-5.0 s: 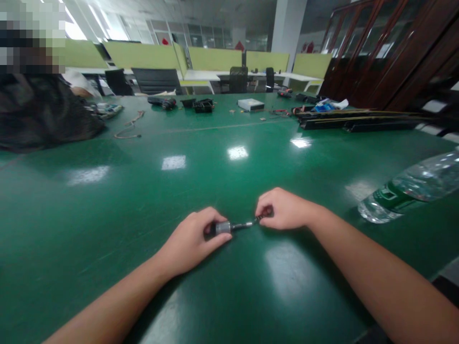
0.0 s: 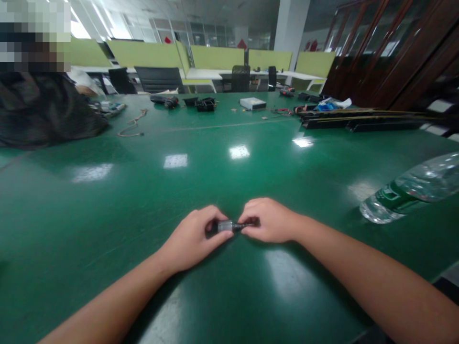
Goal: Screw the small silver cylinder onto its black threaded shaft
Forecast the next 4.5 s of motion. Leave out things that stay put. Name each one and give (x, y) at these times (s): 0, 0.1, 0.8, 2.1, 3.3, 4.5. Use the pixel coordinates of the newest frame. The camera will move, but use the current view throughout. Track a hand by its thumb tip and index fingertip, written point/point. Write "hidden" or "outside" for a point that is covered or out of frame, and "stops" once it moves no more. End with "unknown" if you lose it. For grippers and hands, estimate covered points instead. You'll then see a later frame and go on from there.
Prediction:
small black coiled sleeve: (250, 223) (251, 223) (263, 219) (248, 226) (265, 218) (247, 225)
right hand: (245, 232)/(242, 229) (245, 232)/(243, 229) (260, 226)/(256, 226) (244, 233)/(239, 233) (263, 226)/(256, 226) (241, 232)/(238, 232)

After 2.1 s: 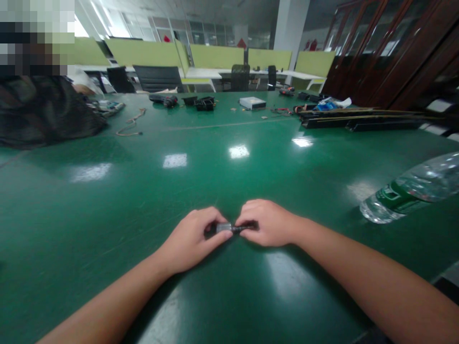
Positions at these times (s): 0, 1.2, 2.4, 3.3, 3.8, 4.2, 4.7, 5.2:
small black coiled sleeve: (247, 226) (265, 218) (247, 225) (256, 224) (266, 214) (246, 224) stops
right hand: (243, 233)/(239, 233) (262, 226)/(256, 226) (241, 232)/(238, 232) (250, 232)/(248, 231) (267, 223)/(263, 222) (240, 234)/(234, 230) (238, 233)/(234, 231) (243, 232)/(239, 232)

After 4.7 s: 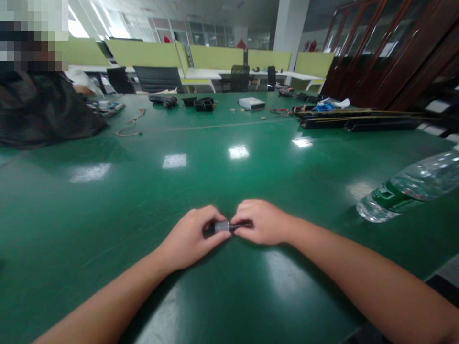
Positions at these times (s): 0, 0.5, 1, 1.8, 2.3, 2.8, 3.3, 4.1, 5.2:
small black coiled sleeve: (243, 225) (246, 224) (249, 224) (242, 226) (243, 225) (244, 224) (248, 224) (257, 220) (244, 224)
right hand: (236, 232)/(232, 230) (241, 231)/(237, 231) (243, 231)/(240, 230) (239, 232)/(234, 230) (237, 233)/(231, 230) (239, 231)/(234, 230) (242, 231)/(238, 230) (254, 229)/(249, 229) (236, 232)/(234, 227)

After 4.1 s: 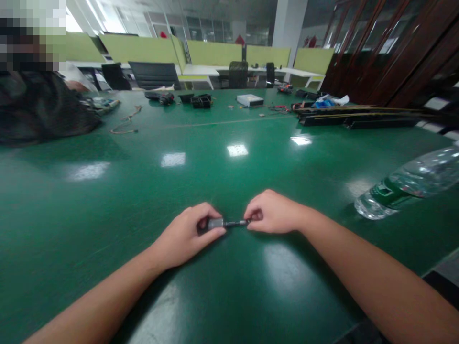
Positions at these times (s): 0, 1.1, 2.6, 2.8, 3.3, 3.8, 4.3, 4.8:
small black coiled sleeve: (255, 218) (241, 222) (254, 220) (262, 214) (239, 224) (240, 225) (243, 223) (246, 224)
right hand: (251, 227)/(246, 227) (233, 230)/(230, 226) (250, 229)/(246, 228) (260, 225)/(255, 224) (233, 232)/(227, 227) (233, 232)/(229, 229) (237, 230)/(234, 229) (239, 231)/(238, 230)

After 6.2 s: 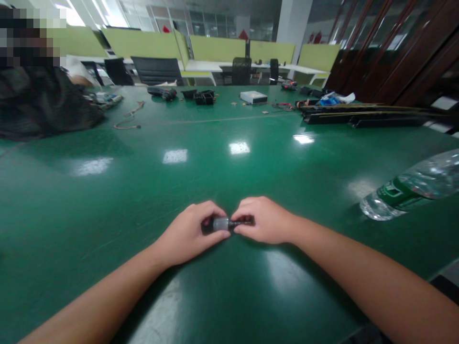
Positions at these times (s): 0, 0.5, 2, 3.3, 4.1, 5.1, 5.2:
small black coiled sleeve: (244, 222) (244, 223) (263, 220) (243, 223) (244, 221) (252, 218) (254, 217)
right hand: (237, 229)/(231, 225) (236, 229)/(232, 227) (263, 226)/(257, 228) (236, 230)/(230, 227) (238, 229)/(233, 226) (246, 227)/(243, 226) (248, 225)/(245, 225)

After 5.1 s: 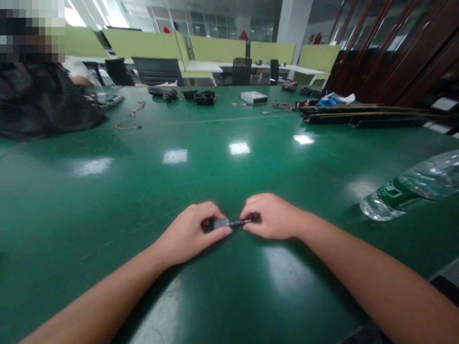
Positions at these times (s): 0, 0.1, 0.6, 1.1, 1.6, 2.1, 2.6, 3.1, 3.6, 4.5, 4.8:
small black coiled sleeve: (252, 218) (254, 217) (262, 211) (253, 216) (242, 221) (243, 222) (245, 221) (249, 220) (257, 218) (248, 220) (246, 222)
right hand: (246, 227)/(243, 226) (248, 226)/(245, 225) (260, 218)/(255, 218) (247, 225)/(244, 224) (236, 228)/(232, 225) (235, 229)/(232, 226) (239, 228)/(236, 227) (244, 228)/(242, 227) (254, 225)/(251, 223) (243, 228)/(241, 225) (240, 231)/(237, 227)

